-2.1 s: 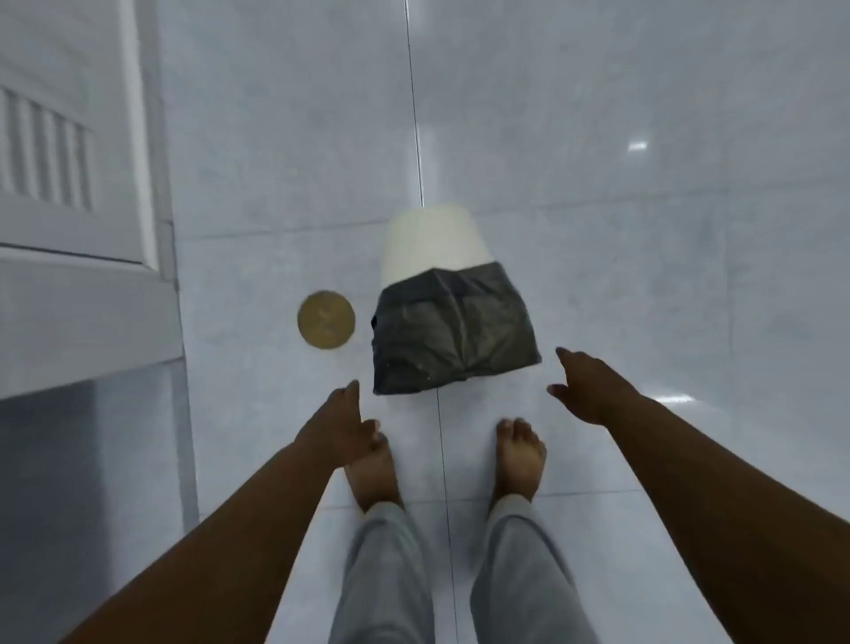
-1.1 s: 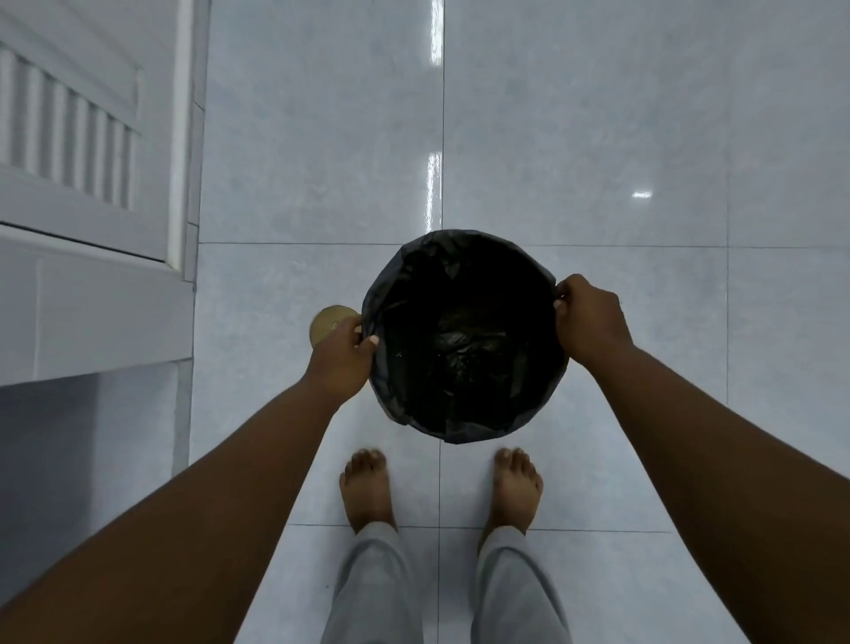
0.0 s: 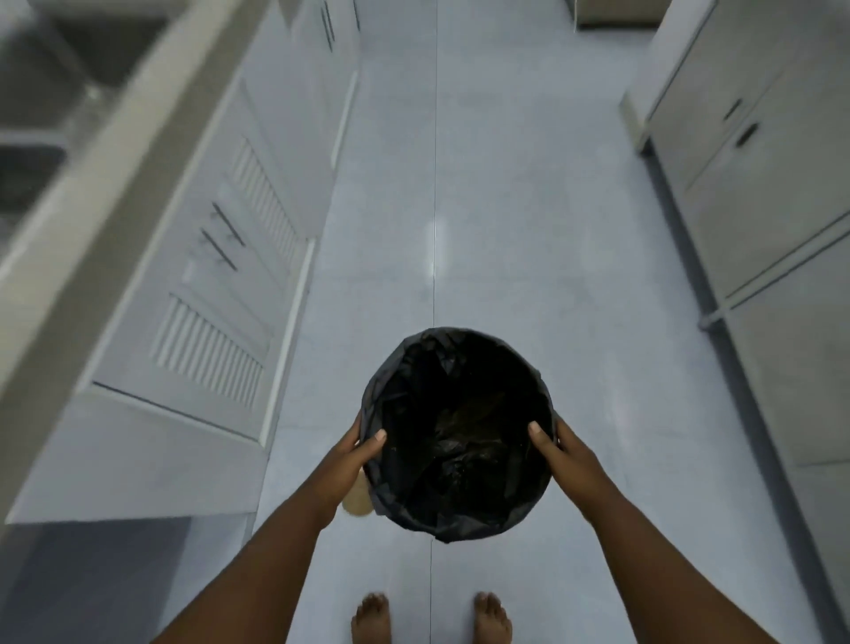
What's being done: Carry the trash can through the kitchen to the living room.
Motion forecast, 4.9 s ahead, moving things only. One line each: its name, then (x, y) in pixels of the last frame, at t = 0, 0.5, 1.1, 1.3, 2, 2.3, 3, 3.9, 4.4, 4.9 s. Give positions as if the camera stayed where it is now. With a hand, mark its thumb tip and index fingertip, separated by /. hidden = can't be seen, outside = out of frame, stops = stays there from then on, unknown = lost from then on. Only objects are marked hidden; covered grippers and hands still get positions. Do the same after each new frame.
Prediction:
white trash can with black liner: (458, 434) (514, 226) (519, 106) (497, 33) outside outside outside outside outside outside
left hand: (391, 427)/(383, 402) (362, 71)/(394, 104) outside outside outside outside outside outside outside outside
right hand: (528, 419)/(530, 397) (847, 51)/(697, 101) outside outside outside outside outside outside outside outside

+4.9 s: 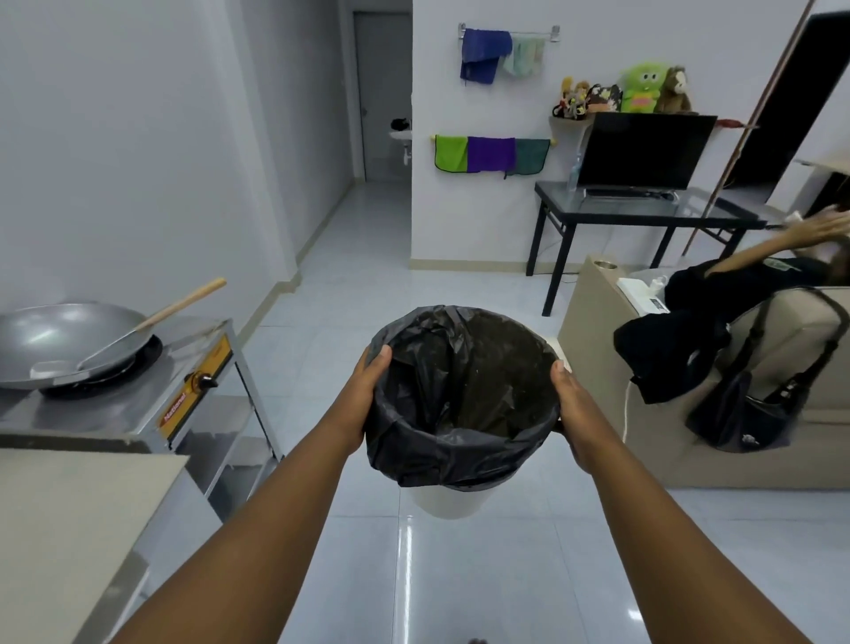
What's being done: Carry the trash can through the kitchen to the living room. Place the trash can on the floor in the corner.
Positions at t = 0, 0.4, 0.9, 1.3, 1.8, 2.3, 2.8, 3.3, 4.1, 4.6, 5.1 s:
white trash can with black liner: (461, 406) (466, 303) (438, 246) (415, 219) (376, 201) (308, 209) (261, 224) (269, 285) (292, 349) (292, 351) (253, 347)
left hand: (394, 345)/(403, 337) (418, 261)/(416, 266) (401, 218)/(402, 224) (383, 195)/(383, 202) (347, 187)/(342, 194) (279, 198)/(272, 207) (232, 219)/(225, 231) (248, 285)/(249, 302) (275, 354)/(280, 368) (291, 361)/(303, 362) (253, 357)/(264, 362)
right hand: (558, 357)/(538, 358) (529, 263)/(516, 275) (481, 215)/(476, 227) (450, 192)/(447, 203) (399, 178)/(393, 187) (324, 186)/(319, 197) (272, 202)/(267, 214) (270, 268)/(268, 279) (293, 333)/(294, 340) (307, 333)/(313, 344) (267, 329)/(269, 341)

